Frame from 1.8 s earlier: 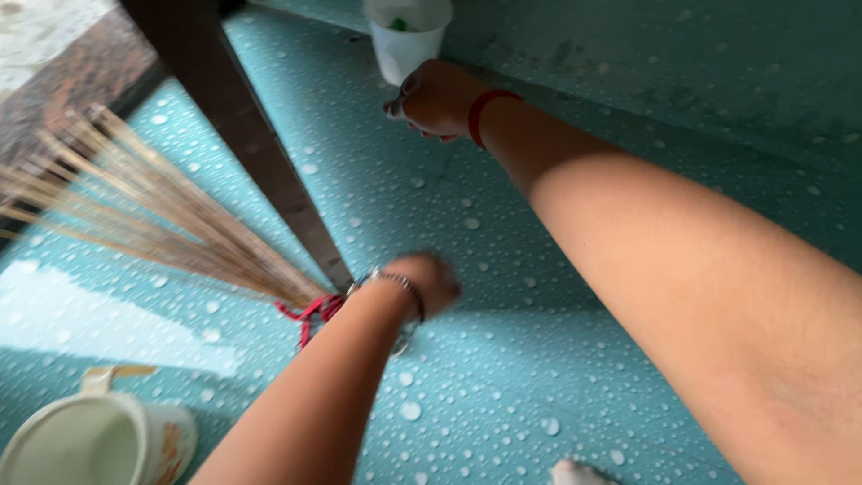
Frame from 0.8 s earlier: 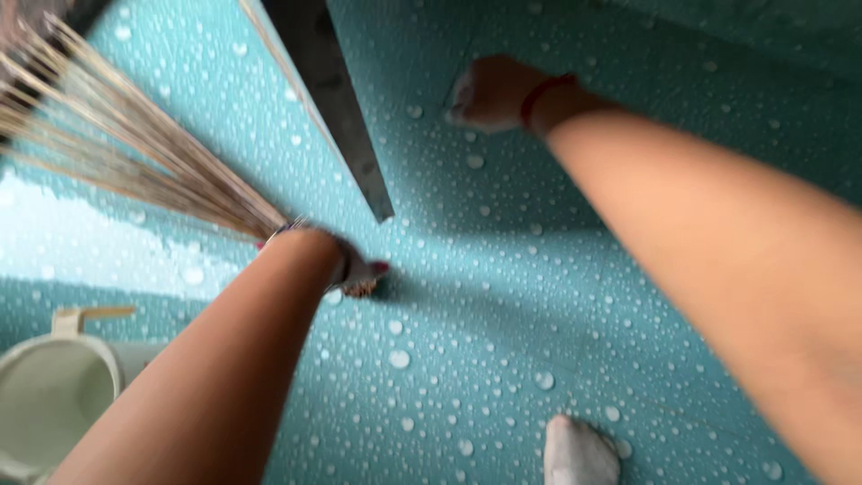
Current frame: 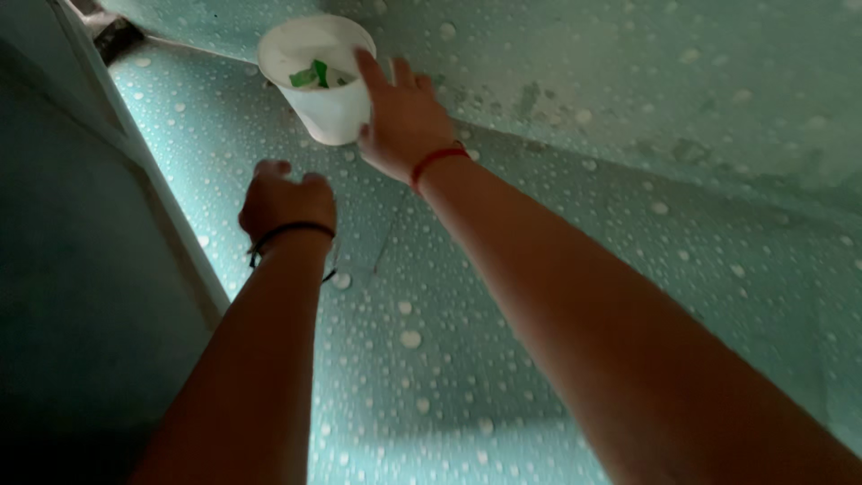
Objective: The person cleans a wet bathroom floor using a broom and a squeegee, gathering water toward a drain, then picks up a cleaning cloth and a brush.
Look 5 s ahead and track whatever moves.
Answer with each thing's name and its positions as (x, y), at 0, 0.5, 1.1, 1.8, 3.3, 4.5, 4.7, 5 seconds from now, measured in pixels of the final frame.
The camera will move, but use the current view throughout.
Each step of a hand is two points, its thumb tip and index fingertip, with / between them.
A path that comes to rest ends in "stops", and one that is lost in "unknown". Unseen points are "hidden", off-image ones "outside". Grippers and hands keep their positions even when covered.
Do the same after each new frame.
stick broom with red tie: (88, 343) (88, 343) (88, 343) (88, 343) (88, 343) (88, 343) (88, 343) outside
white plastic waste bin: (321, 78) (388, 76) (423, 181) (45, 326) outside stops
left hand: (310, 176)/(285, 168) (337, 215)/(314, 204) (391, 312)/(387, 316) outside outside (8, 324)/outside (28, 367)/outside (13, 381)/outside
right hand: (367, 130)/(358, 44) (426, 135)/(408, 111) (417, 221)/(408, 207) outside outside (125, 185)/(132, 163) (183, 192)/(144, 130) (218, 251)/(216, 206)

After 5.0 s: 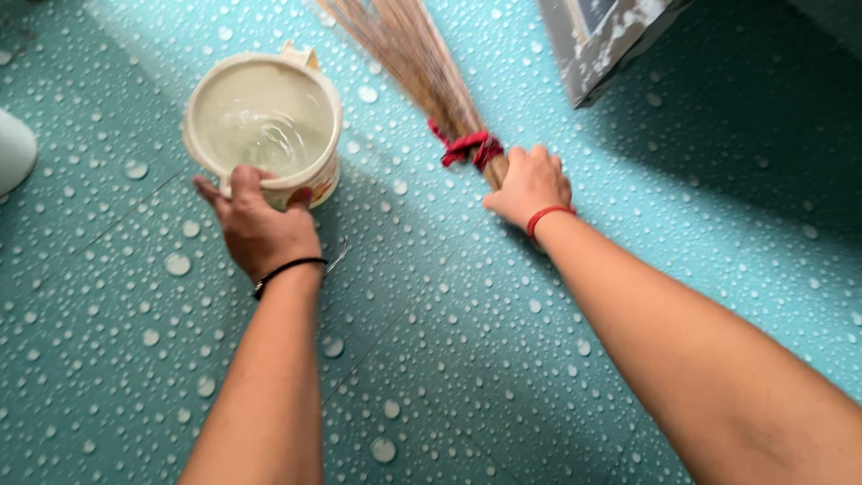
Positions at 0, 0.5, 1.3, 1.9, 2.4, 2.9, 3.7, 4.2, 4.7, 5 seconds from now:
stick broom with red tie: (424, 74) (388, 96) (416, 64) (362, 136) (459, 69) (396, 110) (541, 88) (317, 154) (516, 39) (405, 63)
cream plastic mug with flower print: (265, 131) (264, 150) (308, 137) (215, 116) (254, 112) (231, 92) (247, 166) (288, 234) (278, 212) (278, 212)
grey door with peeling paint: (599, 38) (565, 37) outside stops
left hand: (313, 187)/(267, 170) (308, 206)/(276, 199) (336, 195)/(307, 185) (273, 156)/(225, 162) (286, 159)/(243, 134) (280, 121)/(229, 120) (305, 196)/(282, 138) (364, 205)/(350, 181) (429, 149)/(423, 149) (444, 133)/(438, 117)
right hand: (490, 199)/(514, 158) (631, 41)/(631, 5) (470, 201)/(494, 136) (470, 206)/(457, 168) (483, 177)/(503, 132) (498, 209)/(491, 181) (563, 184)/(565, 178) (479, 253)/(456, 215) (535, 163)/(538, 133) (496, 189)/(483, 154)

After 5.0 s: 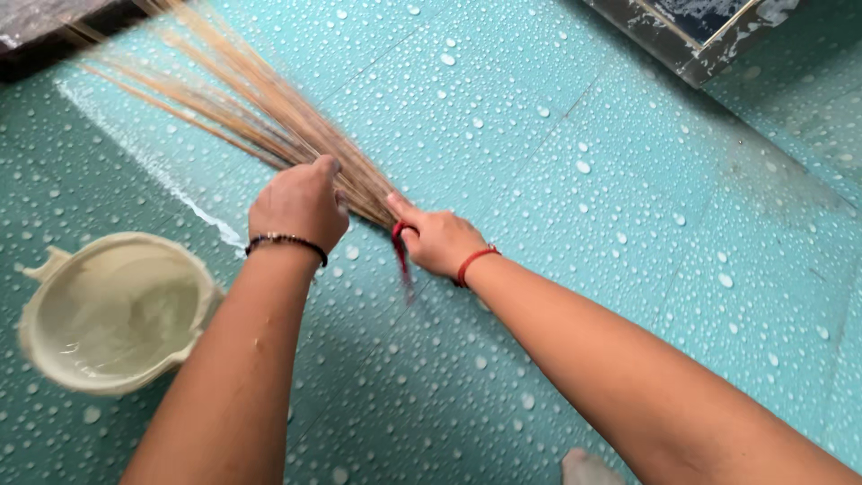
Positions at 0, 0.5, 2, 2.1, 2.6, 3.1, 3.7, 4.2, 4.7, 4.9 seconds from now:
stick broom with red tie: (290, 124) (414, 61) (418, 73) (497, 110) (556, 125) (685, 185) (652, 196) (590, 204) (678, 236) (649, 206)
left hand: (336, 192)/(330, 176) (388, 151)/(373, 133) (419, 136)/(421, 129) (429, 149)/(433, 145) (461, 155)/(463, 150) (471, 168)/(474, 159) (478, 173)/(482, 162) (477, 170)/(478, 160) stops
right hand: (406, 236)/(390, 202) (412, 186)/(419, 147) (456, 211)/(452, 186) (501, 225)/(504, 211) (513, 239)/(525, 227) (637, 289)/(657, 278) (574, 280)/(602, 270) (589, 353)/(603, 323) (628, 320)/(653, 314) (585, 296)/(620, 286)

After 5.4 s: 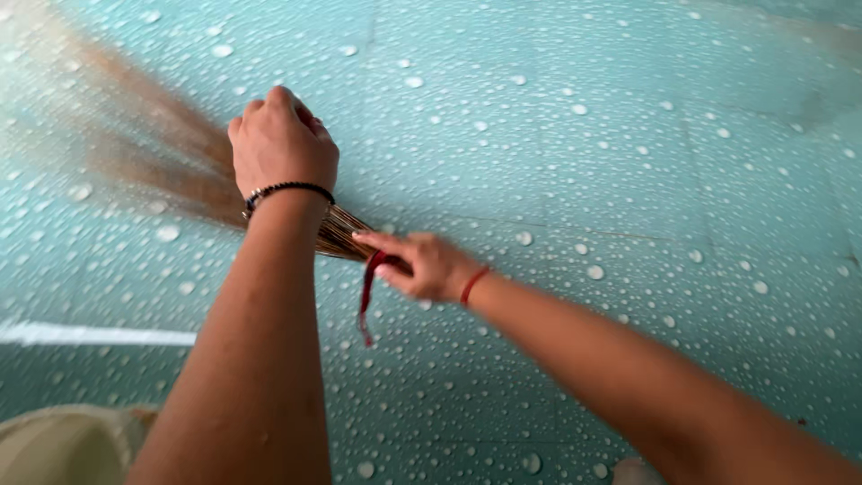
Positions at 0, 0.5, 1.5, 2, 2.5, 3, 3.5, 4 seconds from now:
stick broom with red tie: (209, 175) (316, 100) (54, 331) (54, 331) (54, 331) (54, 331) (54, 331) (75, 330)
cream plastic mug with flower print: (67, 447) (67, 447) outside outside outside outside stops
left hand: (302, 122)/(296, 126) (280, 185)/(284, 184) outside outside (77, 398)/outside (355, 325)/(381, 282) (70, 350)/(47, 339) (100, 420)/(14, 418)
right hand: (385, 275)/(363, 237) (381, 175)/(378, 136) (175, 329)/(190, 306) (129, 397)/(112, 399) (151, 299)/(167, 301) (201, 11)/(152, 33) (328, 281)/(306, 212) (356, 285)/(327, 231)

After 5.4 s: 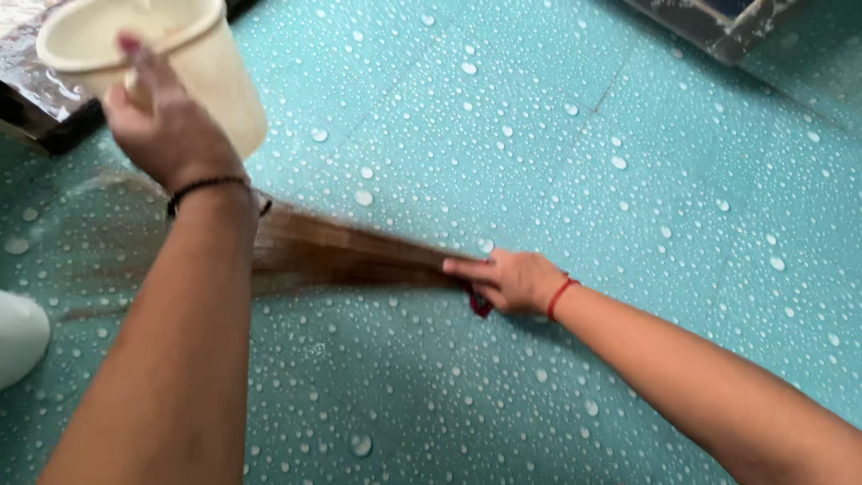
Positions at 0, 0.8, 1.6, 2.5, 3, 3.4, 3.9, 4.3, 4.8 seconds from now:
stick broom with red tie: (337, 253) (376, 148) (419, 126) (508, 71) (447, 83) (502, 65) (562, 41) (503, 30) (484, 46)
cream plastic mug with flower print: (162, 74) (194, 102) (176, 135) (166, 278) stops
left hand: (140, 51)/(159, 72) (166, 107)/(195, 128) (220, 176)/(132, 176) (265, 222)/(258, 187) (395, 150)/(393, 122) (399, 128)/(399, 118) (418, 132)/(421, 124) (419, 138)/(424, 132) (429, 139)/(435, 134)
right hand: (479, 286)/(449, 263) (486, 212)/(466, 188) (521, 227)/(500, 194) (528, 173)/(528, 146) (515, 181)/(503, 154) (553, 174)/(548, 149) (532, 121)/(538, 95) (521, 114)/(518, 82) (529, 123)/(526, 89)

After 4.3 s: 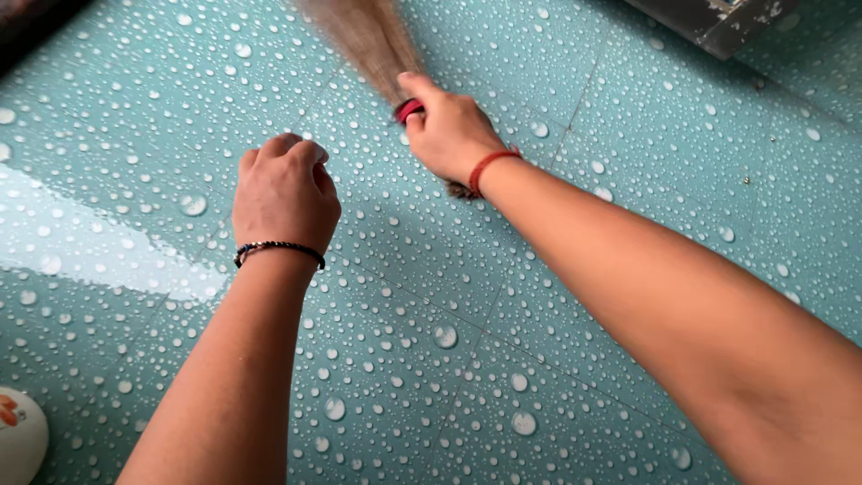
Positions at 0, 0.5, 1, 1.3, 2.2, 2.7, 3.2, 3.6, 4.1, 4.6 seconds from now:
stick broom with red tie: (370, 43) (362, 62) (449, 41) (491, 65) (394, 147) (588, 151) (725, 199) (701, 206) (534, 218) outside
left hand: (318, 171)/(324, 163) (330, 169)/(336, 162) (331, 176)/(339, 167) (335, 173)/(342, 164) (481, 181)/(482, 173) (438, 221)/(444, 213) (539, 224)/(541, 223) (530, 248)/(533, 245) (505, 250)/(506, 244) (508, 214)/(505, 210)
right hand: (427, 118)/(416, 84) (438, 124)/(427, 89) (452, 115)/(457, 82) (513, 142)/(515, 114) (515, 301)/(493, 249) (610, 251)/(617, 222) (687, 291)/(697, 277) (663, 296)/(682, 272) (609, 341)/(601, 309) (858, 305)/(849, 301)

